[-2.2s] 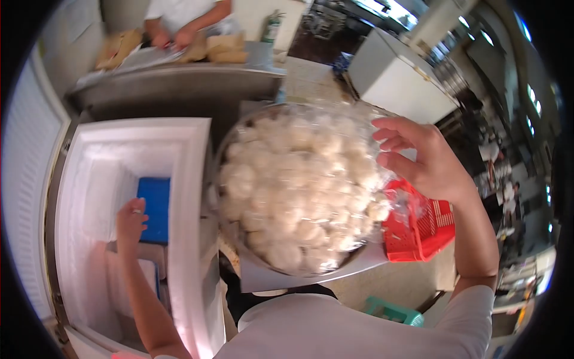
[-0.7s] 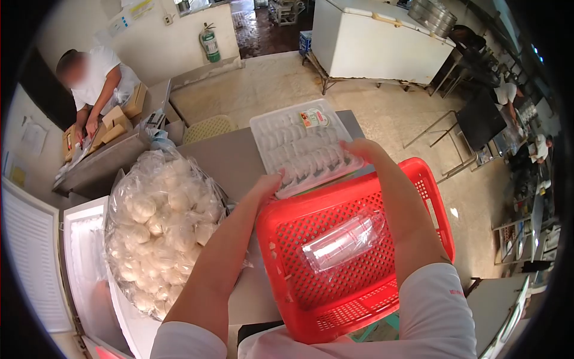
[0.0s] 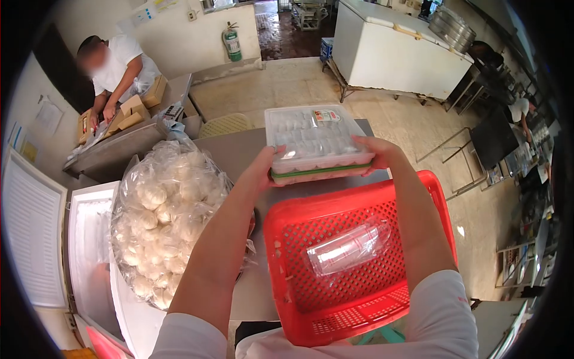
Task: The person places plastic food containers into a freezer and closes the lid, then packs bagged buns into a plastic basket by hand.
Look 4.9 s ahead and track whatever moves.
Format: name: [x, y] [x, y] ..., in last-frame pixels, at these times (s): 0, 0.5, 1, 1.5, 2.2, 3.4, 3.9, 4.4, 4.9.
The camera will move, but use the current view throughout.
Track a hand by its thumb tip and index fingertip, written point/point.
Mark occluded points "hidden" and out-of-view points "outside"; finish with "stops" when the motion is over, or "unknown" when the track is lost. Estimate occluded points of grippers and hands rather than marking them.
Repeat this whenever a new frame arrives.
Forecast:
stack of clear dumpling containers with green rim: [317, 142] [261, 104] [60, 208] [88, 252] [109, 252] [119, 243] [89, 277] stops
red-lidded food container: [108, 346] [108, 346] [108, 346] [108, 346] [108, 346] [108, 346] [108, 346] [116, 356] [99, 315]
left hand: [283, 147]/[288, 155] [212, 112]/[228, 111] [51, 238]/[61, 226] [89, 274]/[98, 270] [113, 271]/[120, 268] [130, 258]/[136, 264] [92, 307]/[94, 304] outside [92, 344]/[101, 341]
right hand: [353, 135]/[351, 150] [330, 95]/[328, 104] [60, 186]/[78, 176] [82, 235]/[92, 233] [108, 233]/[115, 230] [86, 242]/[87, 233] [81, 295]/[80, 285] [106, 350]/[109, 349] [84, 303]/[88, 301]

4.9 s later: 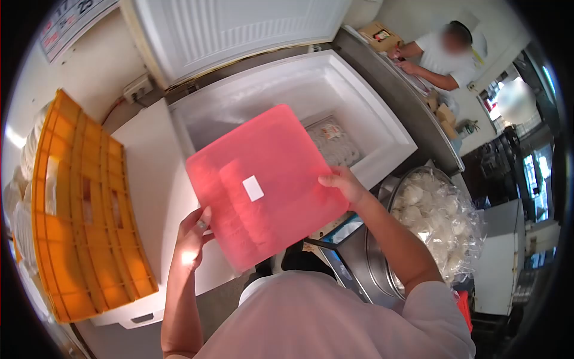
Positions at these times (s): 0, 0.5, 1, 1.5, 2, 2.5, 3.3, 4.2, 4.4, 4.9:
red-lidded food container: [266, 185] [307, 151] [311, 156] [323, 148] [328, 131] [335, 126] stops
translucent white-lidded food container: [247, 160] [247, 160] [247, 160] [247, 160] [247, 160] [245, 160] [259, 155] [293, 158] [321, 158] [327, 146]
left hand: [206, 207]/[214, 209] [279, 153]/[279, 157] [286, 157]/[286, 160] [306, 161]/[298, 167] [314, 153]/[305, 157] [235, 170]/[219, 183] [245, 164]/[240, 168] [266, 162]/[266, 161] [294, 162]/[296, 162] [316, 158]/[310, 162]
right hand: [318, 178]/[311, 175] [358, 140]/[359, 138] [372, 146]/[376, 143] [357, 152]/[362, 141] [345, 160]/[350, 148] [345, 160]/[350, 147] [347, 153]/[354, 143] [363, 150]/[371, 140] [369, 148]/[377, 139] [356, 158]/[363, 144]

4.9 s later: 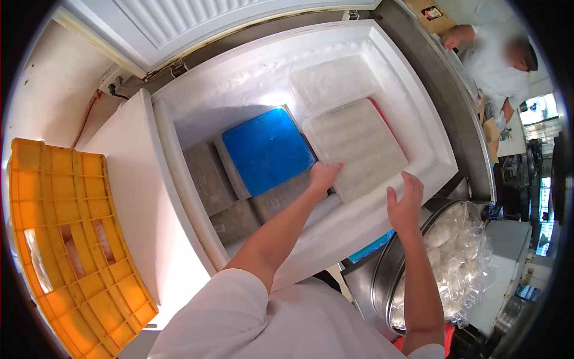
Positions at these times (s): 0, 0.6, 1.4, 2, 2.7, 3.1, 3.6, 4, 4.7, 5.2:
translucent white-lidded food container: [355, 149] [355, 147] [365, 141] [365, 141] [365, 141] [365, 141] hidden hidden hidden hidden
blue-lidded food container: [268, 151] [268, 151] [276, 145] [274, 148] [286, 206] [387, 208] [390, 151] [385, 154] [374, 142] [384, 143]
left hand: [340, 167]/[332, 168] [342, 164]/[331, 160] [258, 159]/[241, 168] [252, 154]/[250, 158] [243, 200]/[245, 189] [336, 185]/[335, 176] [357, 154]/[354, 151] [352, 152]/[346, 151] [356, 159]/[343, 158] [303, 95]/[278, 90]
right hand: [391, 191]/[404, 173] [383, 198]/[395, 179] [374, 193]/[392, 174] [375, 193]/[393, 175] [389, 199]/[409, 183] [456, 212]/[470, 204] [418, 243]/[438, 229] [400, 242]/[420, 228] [393, 238]/[411, 224] [363, 214]/[381, 194]

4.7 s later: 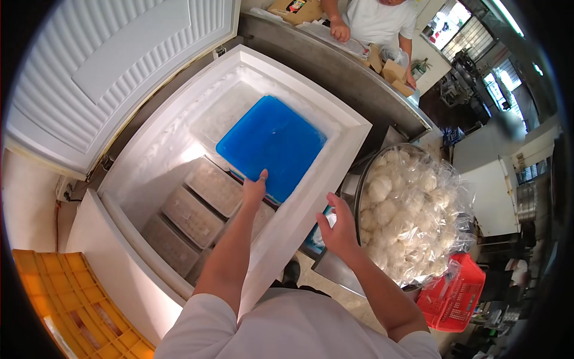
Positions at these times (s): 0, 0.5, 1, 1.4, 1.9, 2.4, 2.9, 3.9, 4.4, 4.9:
blue-lidded food container: [271, 147] [283, 143] [283, 143] [283, 143] [283, 143] hidden hidden hidden hidden hidden
white chest freezer lid: [112, 67] [112, 67] [105, 37] [99, 43] [208, 195] [254, 211] [317, 232] stops
red plastic basket: [453, 293] [453, 293] [453, 293] [453, 293] [453, 293] [453, 293] [453, 293] [460, 307] [457, 301] [458, 293]
pack of clear plastic bags: [441, 283] [441, 283] [441, 283] [441, 283] [441, 283] [441, 283] [441, 283] [441, 283] [442, 287] [456, 288]
left hand: [266, 169]/[259, 174] [189, 144]/[174, 149] [22, 130]/[21, 136] [44, 190]/[25, 192] [113, 282]/[96, 263] [211, 338]/[206, 327] [305, 340]/[310, 334] [461, 311]/[464, 307] [439, 291]/[446, 278] [458, 289]/[459, 284]
right hand: [319, 216]/[330, 195] [276, 210]/[281, 186] [196, 216]/[191, 189] [40, 224]/[53, 153] [302, 349]/[248, 328] [280, 281]/[273, 283] [333, 331]/[333, 329] [439, 334]/[450, 326] [441, 330]/[449, 323] [444, 326]/[449, 322]

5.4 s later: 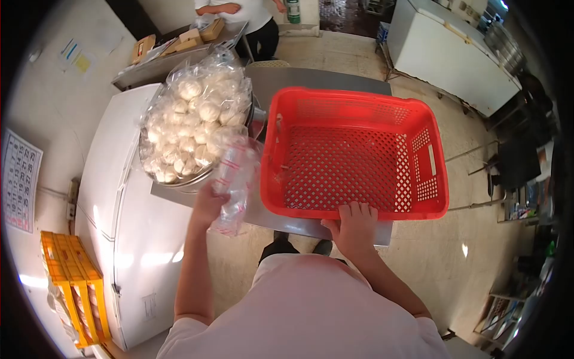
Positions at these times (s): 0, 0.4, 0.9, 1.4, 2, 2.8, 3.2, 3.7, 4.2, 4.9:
red plastic basket: [353, 154] [348, 154] [336, 156] stops
pack of clear plastic bags: [233, 184] [252, 181] [232, 177] stops
bagged white bun: hidden [223, 141] [219, 138] [274, 167] [289, 152] [275, 192] stops
bagged white bun: hidden hidden hidden hidden hidden hidden [209, 111] [214, 100] [257, 141] [275, 177]
left hand: [229, 192]/[226, 177] [253, 185]/[242, 164] [213, 132]/[215, 122] [259, 128]/[266, 119] [273, 137]/[286, 142] [252, 161]/[252, 154] [236, 141]/[223, 125] [206, 87]/[212, 81] [266, 144]/[267, 134] [256, 162]/[252, 152]
right hand: [327, 221]/[343, 216] [316, 220]/[333, 217] [295, 221]/[308, 214] [253, 152]/[259, 133] [280, 169]/[276, 133] [271, 191]/[274, 191] [264, 197]/[269, 196] [260, 121]/[267, 98] [257, 142]/[248, 117] [272, 170]/[282, 167]

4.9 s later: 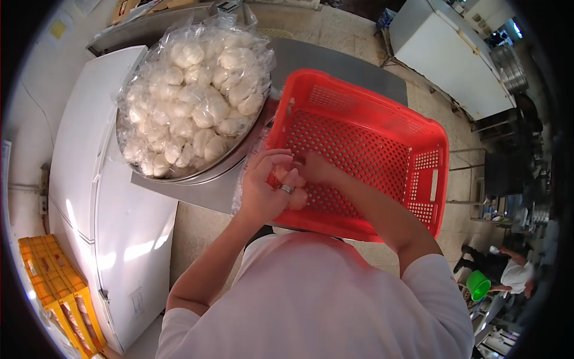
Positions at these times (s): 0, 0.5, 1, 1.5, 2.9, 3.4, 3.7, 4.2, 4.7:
bagged white bun: [210, 109] [210, 109] [213, 105] [283, 152] [300, 150] stops
bagged white bun: [248, 99] [248, 99] [248, 99] [248, 99] [249, 90] [282, 127] [302, 126] stops
left hand: [292, 173]/[289, 161] [286, 173]/[279, 156] [204, 100]/[209, 91] [301, 172]/[293, 141] [242, 75]/[239, 72] [297, 135]/[299, 119] [282, 121]/[300, 123] [295, 164]/[294, 153] [248, 79]/[230, 57]
right hand: [288, 168]/[295, 161] [287, 167]/[294, 169] [302, 140]/[316, 118] [287, 131]/[280, 120] [301, 118]/[309, 103] [290, 101]/[289, 91] [295, 144]/[301, 97] [298, 113]/[300, 113] [293, 125]/[303, 113]

